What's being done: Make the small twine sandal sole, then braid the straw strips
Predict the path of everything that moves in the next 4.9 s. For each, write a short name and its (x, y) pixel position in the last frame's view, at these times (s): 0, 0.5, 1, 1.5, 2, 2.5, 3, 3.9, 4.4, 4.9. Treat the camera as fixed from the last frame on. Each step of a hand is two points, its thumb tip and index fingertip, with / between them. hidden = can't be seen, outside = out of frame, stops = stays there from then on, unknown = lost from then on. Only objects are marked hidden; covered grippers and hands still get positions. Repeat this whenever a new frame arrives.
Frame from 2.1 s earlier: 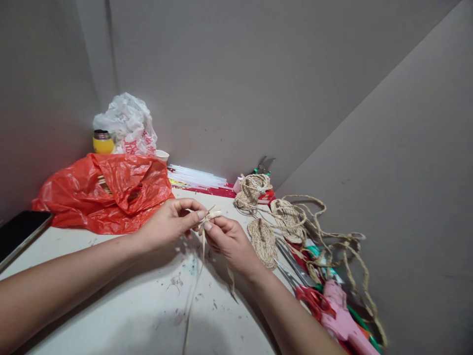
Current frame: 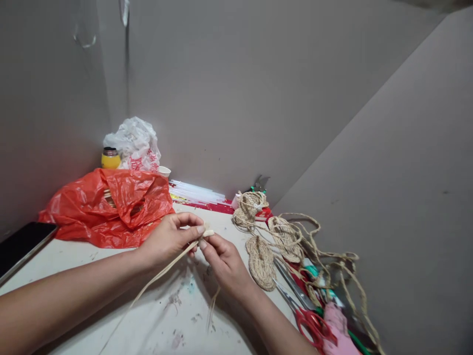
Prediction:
bunch of straw strips being braided: (195, 244) (191, 245) (200, 242) (199, 242) (198, 249) (197, 246) (198, 249) (196, 254) (232, 239) (225, 249)
single straw strip: hidden hidden hidden hidden hidden hidden hidden hidden (209, 230) (174, 197)
left hand: (212, 228)/(204, 230) (211, 230)/(205, 231) (211, 238)/(204, 232) (208, 231)/(201, 232) (210, 237)/(199, 236) (204, 235)/(202, 233) (205, 235)/(200, 238) (206, 240)/(203, 246) (200, 230)/(194, 243) (179, 195)/(169, 202)
right hand: (201, 240)/(190, 249) (201, 240)/(194, 250) (207, 235)/(209, 248) (202, 238)/(198, 253) (209, 229)/(210, 232) (212, 228)/(210, 225) (212, 225)/(213, 233) (204, 231)/(200, 236) (233, 218)/(234, 224) (223, 220)/(223, 229)

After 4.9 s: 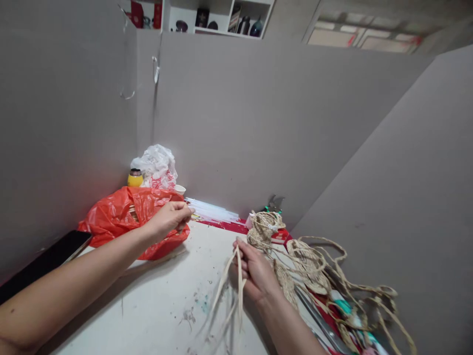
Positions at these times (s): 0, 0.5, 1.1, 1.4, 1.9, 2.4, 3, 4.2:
bunch of straw strips being braided: (239, 266) (209, 281) (206, 281) (206, 280) (209, 279) (198, 279) (201, 270) (210, 277)
single straw strip: (191, 212) (176, 256) (178, 254) (179, 257) (173, 274) (155, 305) hidden hidden
left hand: (196, 211)/(187, 217) (166, 264)/(165, 267) (171, 257)/(173, 260) (172, 257)/(171, 262) (188, 265)/(185, 265) (179, 271)/(180, 266) (213, 259)/(206, 256) (215, 257)/(217, 268)
right hand: (237, 237)/(237, 247) (204, 258)/(206, 269) (205, 257)/(204, 267) (208, 253)/(202, 265) (205, 256)/(207, 269) (199, 261)/(203, 277) (217, 245)/(212, 260) (211, 250)/(200, 247)

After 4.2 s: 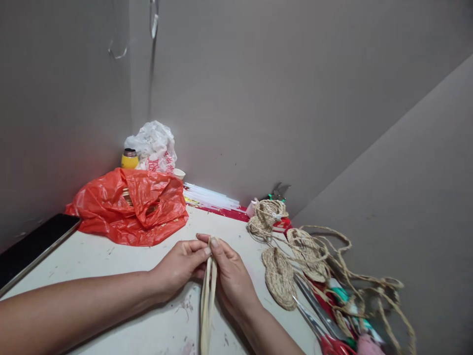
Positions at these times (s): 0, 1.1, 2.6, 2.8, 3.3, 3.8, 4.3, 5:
bunch of straw strips being braided: (210, 268) (201, 253) (175, 286) (174, 287) (169, 291) stops
left hand: (217, 247)/(218, 259) (209, 248)/(202, 261) (209, 248)/(210, 264) (209, 247)/(210, 264) (214, 250)/(208, 264) (211, 249)/(209, 267) (214, 249)/(209, 264) (216, 255)/(215, 265)
right hand: (212, 239)/(199, 236) (215, 240)/(206, 230) (208, 246)/(209, 250) (209, 245)/(210, 249) (213, 243)/(207, 240) (209, 249)/(206, 247) (210, 247)/(211, 251) (210, 249)/(210, 250)

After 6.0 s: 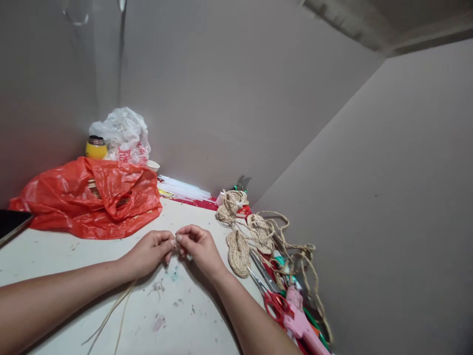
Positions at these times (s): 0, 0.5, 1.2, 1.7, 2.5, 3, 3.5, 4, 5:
bunch of straw strips being braided: (133, 284) (134, 279) (134, 277) (136, 276) (135, 277) (134, 278) (134, 277) (140, 271) (135, 275)
small twine sandal with woven strap: (235, 199) (235, 199) (235, 199) (235, 199) (235, 199) (228, 199) (196, 202) (154, 229) (151, 226)
left hand: (180, 241)/(174, 255) (176, 240)/(172, 250) (177, 238)/(167, 251) (177, 237)/(168, 249) (178, 239)/(174, 248) (177, 239)/(175, 248) (178, 240)/(174, 248) (168, 219)/(171, 229) (171, 226)/(175, 242)
right hand: (177, 236)/(177, 237) (182, 229)/(180, 238) (176, 234)/(182, 244) (175, 235)/(175, 231) (218, 217)/(229, 211) (226, 213)/(231, 208) (214, 216)/(217, 205) (186, 236)/(182, 221) (163, 257)/(172, 222)

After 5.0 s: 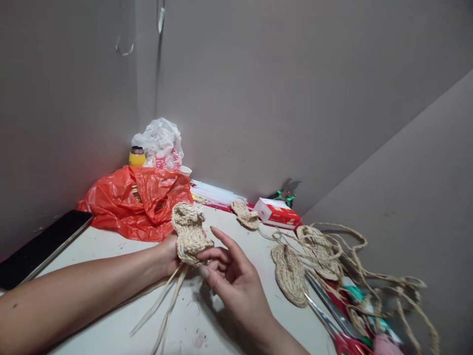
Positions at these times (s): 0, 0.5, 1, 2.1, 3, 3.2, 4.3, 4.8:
bunch of straw strips being braided: (176, 281) (176, 282) (175, 281) (178, 271) (178, 274) (182, 266) (183, 264) (184, 261)
small twine sandal with woven strap: (191, 233) (190, 233) (188, 233) hidden (307, 213) stops
small twine sandal sole: (245, 215) (245, 215) (245, 215) (245, 215) (248, 202) (280, 201) (285, 207) (285, 207)
left hand: (210, 233)/(214, 251) (204, 233)/(202, 243) (197, 229)/(198, 236) (205, 231)/(204, 238) (207, 232)/(205, 242) (208, 231)/(205, 241) (213, 234)/(205, 242) (211, 233)/(205, 242)
right hand: (204, 267)/(211, 230) (205, 273)/(201, 243) (204, 271)/(198, 244) unknown

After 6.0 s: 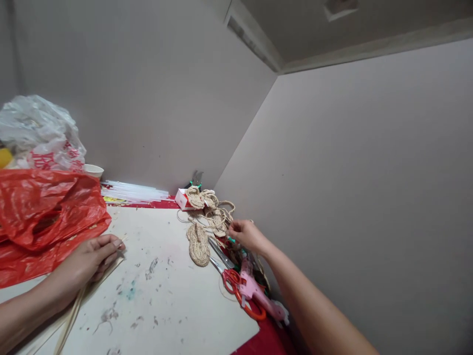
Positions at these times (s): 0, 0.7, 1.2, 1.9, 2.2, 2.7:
bunch of straw strips being braided: (80, 295) (74, 309) (71, 317) (100, 338) (188, 343) (151, 323)
red-handled scissors: (228, 277) (232, 279) (238, 280) (235, 275) stops
left hand: (127, 240)/(119, 253) (126, 245)/(118, 257) (126, 248)/(119, 259) (160, 270)/(152, 282) (225, 299)/(219, 309) (185, 275)/(183, 284)
right hand: (228, 233)/(232, 236) (235, 303)/(236, 314) (244, 270)/(248, 276) (229, 307)/(230, 318) (199, 348)/outside outside

